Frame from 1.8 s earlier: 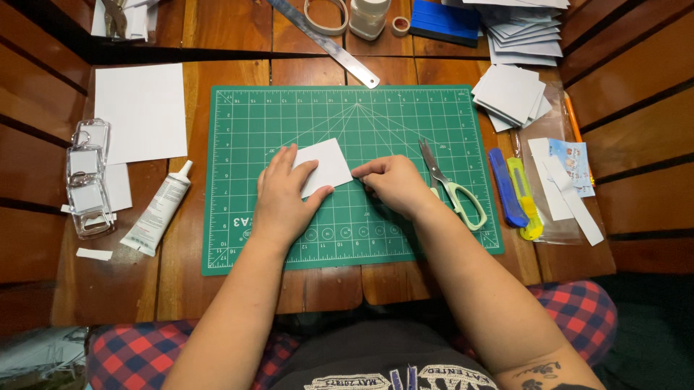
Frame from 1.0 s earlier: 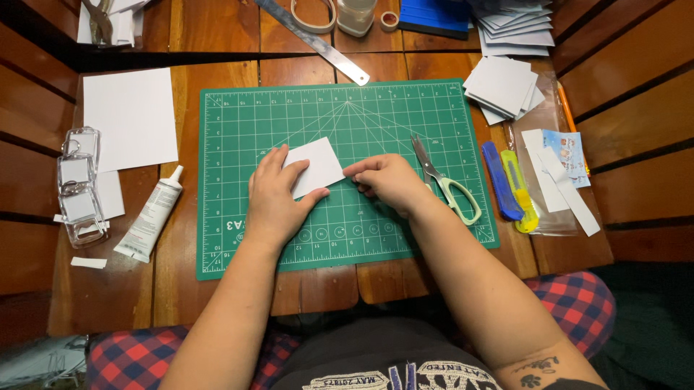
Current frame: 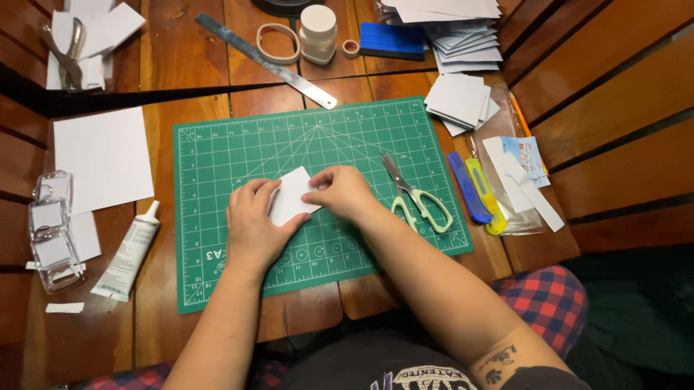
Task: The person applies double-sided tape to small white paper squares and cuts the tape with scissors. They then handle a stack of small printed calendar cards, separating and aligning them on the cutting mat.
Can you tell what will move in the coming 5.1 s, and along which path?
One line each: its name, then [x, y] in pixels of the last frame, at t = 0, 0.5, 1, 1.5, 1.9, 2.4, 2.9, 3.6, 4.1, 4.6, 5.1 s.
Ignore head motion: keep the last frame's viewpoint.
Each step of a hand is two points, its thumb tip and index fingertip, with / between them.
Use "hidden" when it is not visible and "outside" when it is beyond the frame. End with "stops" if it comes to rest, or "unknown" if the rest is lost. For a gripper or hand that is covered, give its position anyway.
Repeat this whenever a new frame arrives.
small January calendar card: [291, 196] [291, 196] [283, 197] [286, 223] [263, 207] [263, 208] [263, 205] [236, 188] [225, 194] stops
stack of small calendar cards: [460, 102] [460, 102] [460, 102] [460, 102] [459, 100] [458, 101] [462, 99] [463, 97] [348, 162] [330, 194] [336, 203]
left hand: [305, 218]/[279, 184] [305, 220]/[277, 182] [301, 222]/[258, 172] [272, 216]/[272, 189] [257, 207]/[223, 176] [298, 233]/[287, 191] [290, 224]/[283, 194] [264, 204]/[260, 187] [307, 210]/[260, 162] [326, 209]/[279, 165] [341, 217]/[292, 169]
right hand: [306, 201]/[313, 186] [303, 200]/[314, 181] [302, 211]/[306, 169] [322, 208]/[314, 212] [468, 91]/[496, 74] [457, 108]/[491, 88] [462, 108]/[489, 100] [470, 103]/[486, 78] [351, 181]/[360, 139] [346, 217]/[349, 160] [378, 211]/[383, 158]

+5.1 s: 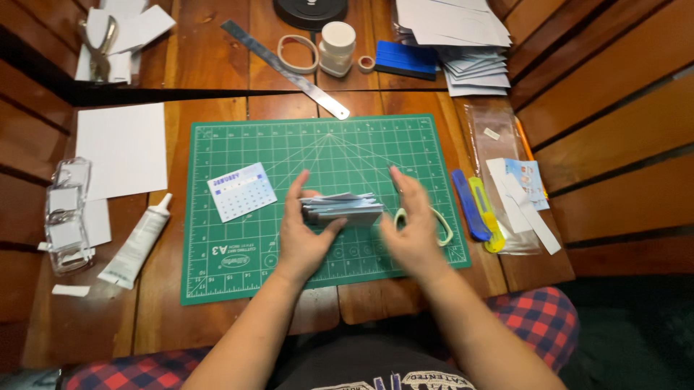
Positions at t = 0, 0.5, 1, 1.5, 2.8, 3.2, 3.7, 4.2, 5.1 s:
stack of small calendar cards: [342, 209] [342, 210] [348, 218] [335, 231] [326, 232] stops
scissors with pale green handles: [432, 219] [410, 204] [492, 213] [509, 221] [506, 210] stops
small January calendar card: hidden hidden hidden hidden [271, 157] [254, 166] [254, 166] [254, 166] hidden
small January calendar card: hidden hidden hidden hidden [334, 230] [334, 230] [335, 226] [336, 213] [255, 162]
left hand: [346, 223]/[303, 174] [345, 227]/[325, 193] [330, 230]/[335, 209] [286, 241]/[320, 225] [251, 204]/[202, 153] [256, 195]/[248, 179] [255, 194]/[246, 178] [253, 195]/[244, 178] [210, 205]/[173, 156]
right hand: [382, 220]/[390, 169] [388, 243]/[399, 200] [492, 189]/[502, 167] [508, 189]/[514, 166] [293, 140]/[297, 125] [344, 225]/[337, 188] [351, 231]/[343, 200] [360, 197]/[357, 185] [296, 150]/[297, 128]

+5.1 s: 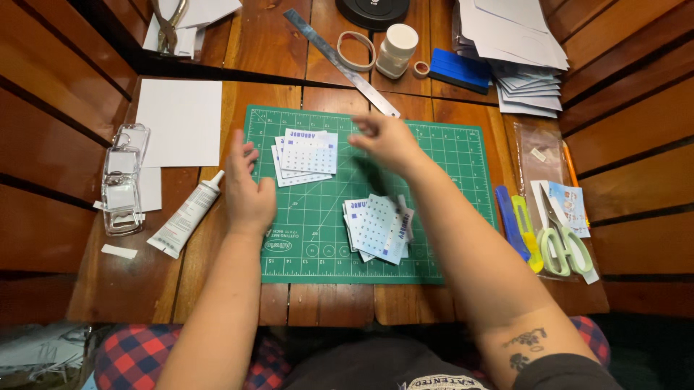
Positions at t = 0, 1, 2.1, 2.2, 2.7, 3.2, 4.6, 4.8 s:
small January calendar card: [384, 227] [398, 185] [311, 148] [311, 148] [311, 148] hidden hidden hidden
small January calendar card: hidden [376, 224] [377, 219] [379, 218] [361, 139] [313, 149] hidden hidden
left hand: [261, 186]/[237, 133] [301, 179]/[291, 151] [306, 176]/[303, 163] [306, 176]/[303, 163] [276, 157]/[263, 134] [306, 175]/[308, 166] [279, 159]/[266, 125] [305, 167]/[308, 160]
right hand: [350, 144]/[353, 122] [407, 158]/[415, 138] [389, 226]/[391, 194] [390, 226]/[394, 196] [380, 116]/[379, 106] [368, 185]/[368, 163] [350, 135]/[357, 122] [381, 185]/[384, 167]

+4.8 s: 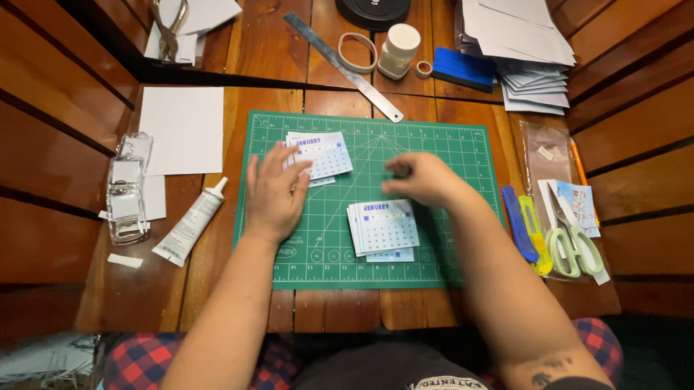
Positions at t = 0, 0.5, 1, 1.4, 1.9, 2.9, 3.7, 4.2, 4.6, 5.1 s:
small January calendar card: [388, 225] [386, 224] [395, 216] [355, 132] [321, 160] [321, 160] [321, 160] hidden hidden hidden
small January calendar card: hidden hidden hidden [387, 225] [387, 225] [389, 225] [405, 137] [326, 162] stops
left hand: [307, 175]/[311, 167] [315, 181]/[315, 172] [313, 186]/[316, 172] [286, 174]/[266, 134] [310, 179]/[314, 159] [310, 178]/[314, 164] [286, 169]/[279, 142] [320, 187]/[318, 166] [321, 191]/[315, 165] [319, 188]/[311, 163]
right hand: [385, 191]/[387, 172] [400, 226]/[407, 199] [411, 190]/[407, 179] [371, 108]/[369, 93] [397, 213]/[395, 181] [404, 216]/[407, 194] [400, 111]/[402, 103] [394, 205]/[394, 182] [399, 240]/[400, 201] [398, 240]/[404, 193]

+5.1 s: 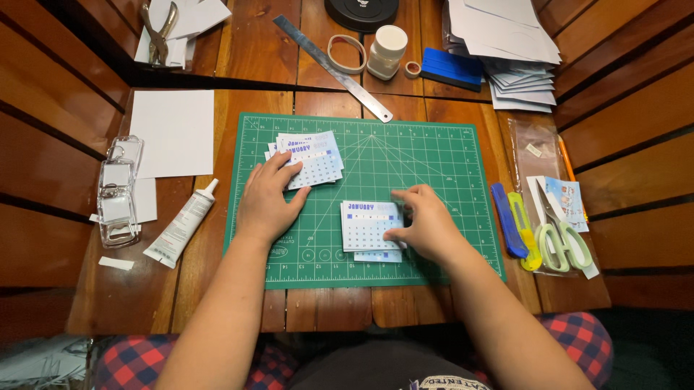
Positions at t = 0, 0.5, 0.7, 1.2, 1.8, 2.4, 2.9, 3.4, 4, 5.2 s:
small January calendar card: [374, 225] [374, 224] [385, 206] [401, 150] [311, 156] [311, 156] [311, 156] [311, 156] hidden hidden
small January calendar card: hidden hidden [371, 226] [371, 226] [371, 226] [373, 224] [372, 214] [375, 200] [305, 148] [305, 148]
small January calendar card: hidden hidden hidden hidden hidden hidden hidden hidden [378, 229] [365, 147]
left hand: [308, 190]/[300, 166] [308, 191]/[300, 167] [308, 190]/[301, 166] [306, 191]/[289, 151] [309, 194]/[309, 174] [305, 192]/[308, 172] [304, 193]/[306, 173] [301, 189]/[300, 162] [300, 185]/[300, 167] [283, 170]/[276, 144]
right hand: [388, 241]/[393, 194] [389, 227]/[396, 207] [406, 193]/[407, 180] [397, 135]/[394, 121] [379, 223]/[378, 187] [386, 227]/[392, 207] [403, 218]/[416, 209] [399, 188]/[406, 175] [376, 188]/[382, 168] [399, 127]/[406, 115]

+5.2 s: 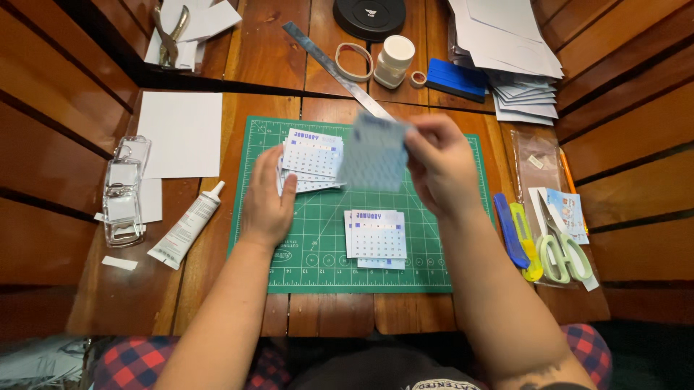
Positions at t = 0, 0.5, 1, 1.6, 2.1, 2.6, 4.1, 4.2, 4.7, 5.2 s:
small January calendar card: [374, 154] [319, 153] [319, 153] [319, 153] hidden hidden hidden hidden hidden hidden
small January calendar card: [378, 234] [378, 234] [379, 233] [367, 225] [320, 151] [320, 151] hidden hidden hidden hidden
small January calendar card: hidden hidden hidden hidden [371, 231] [373, 230] [318, 157] stops
small January calendar card: hidden hidden hidden hidden hidden hidden [380, 239] [380, 239] [382, 242] [407, 217]
left hand: [292, 174]/[284, 148] [313, 186]/[315, 169] [316, 191]/[320, 177] [315, 193]/[319, 176] [284, 188]/[251, 136] [313, 200]/[314, 163] [296, 191]/[294, 141] [306, 197]/[314, 162] [309, 201]/[318, 168] [308, 201]/[316, 168]
right hand: [408, 135]/[415, 124] [384, 205]/[391, 182] [391, 240]/[403, 215] [395, 222]/[406, 217] [351, 144]/[358, 120] [390, 236]/[393, 208] [364, 177]/[372, 155] [380, 203]/[384, 183] [389, 254]/[402, 216] [423, 209]/[420, 198]

